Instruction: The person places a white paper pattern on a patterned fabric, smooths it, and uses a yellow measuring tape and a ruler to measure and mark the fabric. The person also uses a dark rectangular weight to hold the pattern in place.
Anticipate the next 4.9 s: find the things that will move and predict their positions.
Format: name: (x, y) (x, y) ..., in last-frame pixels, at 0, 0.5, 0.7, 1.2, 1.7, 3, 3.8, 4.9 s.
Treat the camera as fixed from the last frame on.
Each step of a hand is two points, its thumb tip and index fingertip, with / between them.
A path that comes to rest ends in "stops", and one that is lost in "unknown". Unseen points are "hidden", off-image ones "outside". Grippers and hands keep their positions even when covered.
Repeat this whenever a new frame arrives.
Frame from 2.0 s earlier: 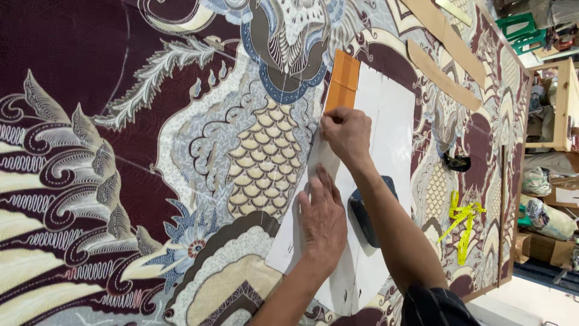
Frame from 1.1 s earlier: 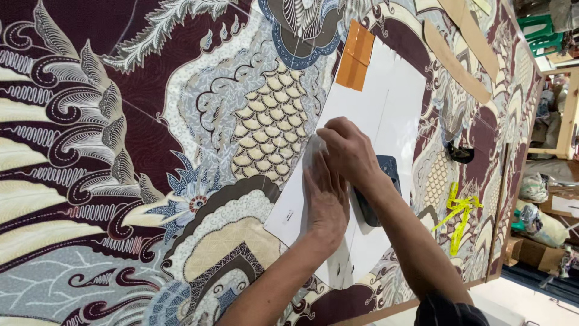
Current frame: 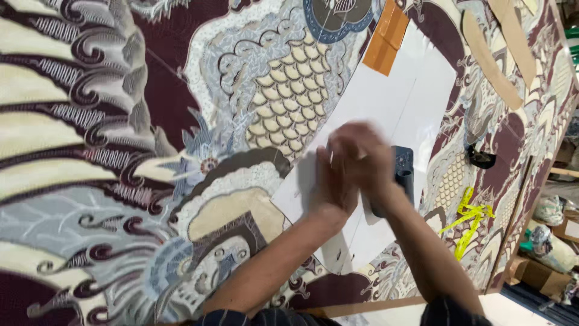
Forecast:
left hand: (353, 172)/(353, 140) (322, 209)/(319, 174) (323, 210)/(321, 176) (325, 204)/(320, 173) (313, 194)/(313, 165) (276, 164)/(293, 145) (287, 176)/(286, 140) (300, 222)/(305, 179)
right hand: (339, 143)/(338, 137) (306, 149)/(296, 139) (304, 149)/(293, 139) (289, 176)/(277, 164) (322, 165)/(318, 159) (287, 195)/(290, 187) (301, 221)/(306, 212) (310, 251)/(315, 245)

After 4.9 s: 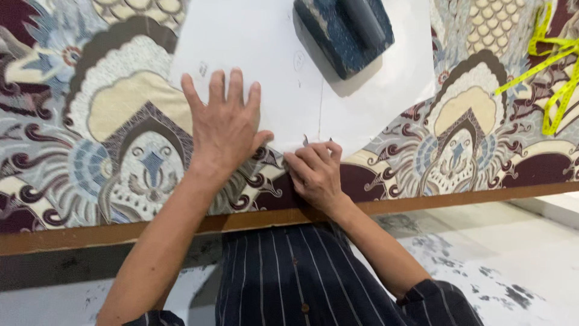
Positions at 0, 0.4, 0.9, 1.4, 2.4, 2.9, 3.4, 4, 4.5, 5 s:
small white tailor's chalk: hidden (297, 166) (295, 168) hidden hidden hidden hidden hidden outside outside
left hand: (270, 138)/(253, 85) (286, 149)/(246, 85) (281, 152)/(240, 82) (299, 153)/(286, 100) (299, 168)/(284, 102) (300, 166)/(287, 97) (301, 161)/(288, 95) (313, 139)/(296, 84) outside outside
right hand: (292, 166)/(290, 158) (306, 175)/(303, 165) (304, 173)/(299, 168) (310, 175)/(303, 168) (326, 172)/(319, 168) (353, 155)/(347, 150) (407, 131)/(401, 120) (464, 96)/(470, 88) outside outside

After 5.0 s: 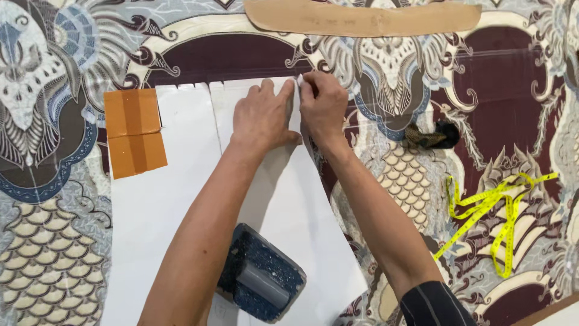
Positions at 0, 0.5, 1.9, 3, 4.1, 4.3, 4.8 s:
small white tailor's chalk: (300, 80) (302, 99) (335, 200) (355, 250) (358, 259) (363, 264) (371, 255)
left hand: (297, 145)/(289, 83) (297, 142)/(291, 81) (305, 220)/(306, 208) (320, 274)/(343, 247) (324, 277)/(349, 255) (318, 274)/(350, 258) (325, 277)/(348, 257)
right hand: (305, 81)/(305, 77) (304, 105)/(305, 107) (337, 205)/(337, 198) (353, 259)/(353, 246) (362, 272)/(363, 262) (365, 268)/(366, 261) (377, 261)/(378, 251)

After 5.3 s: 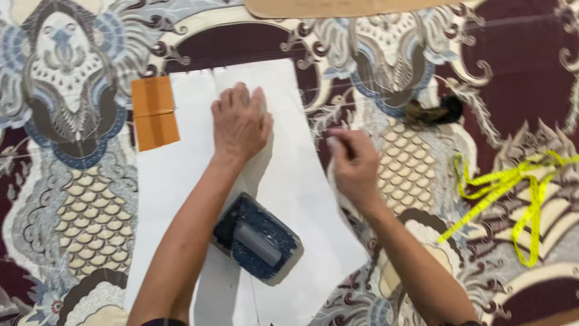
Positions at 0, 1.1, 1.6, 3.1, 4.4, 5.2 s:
left hand: (266, 119)/(258, 95) (279, 108)/(271, 92) (271, 102)/(265, 86) (280, 186)/(281, 170) (218, 49)/(192, 10) (206, 97)/(175, 63)
right hand: (335, 144)/(333, 136) (336, 149)/(331, 141) (562, 181)/(562, 184) (480, 149)/(481, 135) (295, 208)/(307, 189) outside

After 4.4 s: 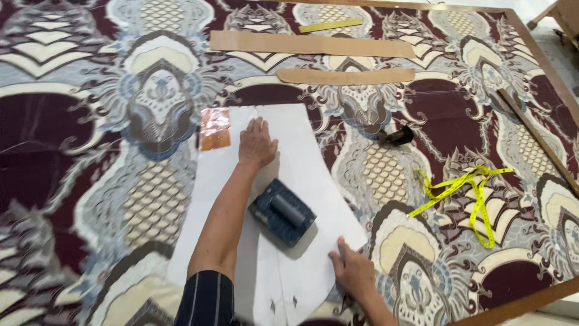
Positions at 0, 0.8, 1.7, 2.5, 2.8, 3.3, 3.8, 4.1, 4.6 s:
yellow ruler: (330, 25) hidden (273, 26) (286, 96) (291, 92) (288, 90) (281, 92) (289, 86) (292, 87)
left hand: (276, 140)/(262, 119) (276, 160)/(259, 141) (276, 158)/(261, 140) (276, 153)/(256, 132) (281, 151)/(264, 129) (280, 152)/(263, 130) (282, 149)/(263, 127) (285, 147)/(268, 126) (288, 148)/(272, 127)
right hand: (332, 255)/(339, 238) (315, 65)/(314, 62) (284, 66)/(272, 64) (310, 138)/(306, 124) (320, 136)/(317, 123) (320, 136)/(316, 120) (322, 137)/(317, 122) (331, 135)/(325, 118) (333, 135)/(328, 118)

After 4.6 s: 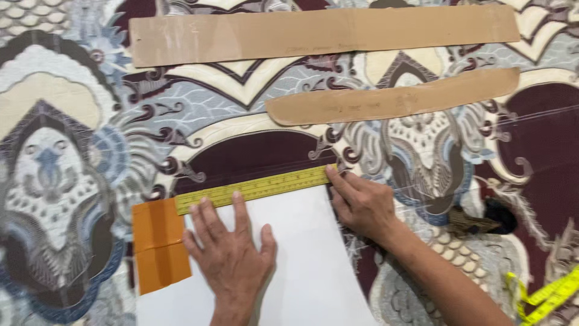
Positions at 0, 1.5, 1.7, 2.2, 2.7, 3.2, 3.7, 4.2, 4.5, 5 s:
yellow ruler: (256, 188) (171, 226) (163, 229) (149, 228) (207, 199) (241, 186) (282, 178) (478, 196) stops
yellow measuring tape: (547, 297) (547, 297) (547, 297) (547, 297) (547, 297) (547, 297) (547, 297) (547, 297) (547, 297) outside
small white tailor's chalk: hidden hidden hidden (273, 172) (274, 176) (344, 150) hidden hidden hidden hidden
left hand: (266, 226)/(238, 193) (263, 230)/(230, 204) (262, 229)/(230, 202) (263, 227)/(236, 194) (269, 224)/(247, 191) (270, 220)/(252, 189) (278, 218)/(265, 200) (245, 221)/(235, 195) (257, 221)/(259, 202) (398, 242)/(413, 223)
right hand: (337, 190)/(330, 165) (200, 196)/(192, 190) (194, 198)/(182, 193) (276, 173)/(270, 169) (283, 179)/(278, 172) (352, 159)/(348, 158) (354, 173)/(359, 164) (434, 314)/(438, 302) outside outside

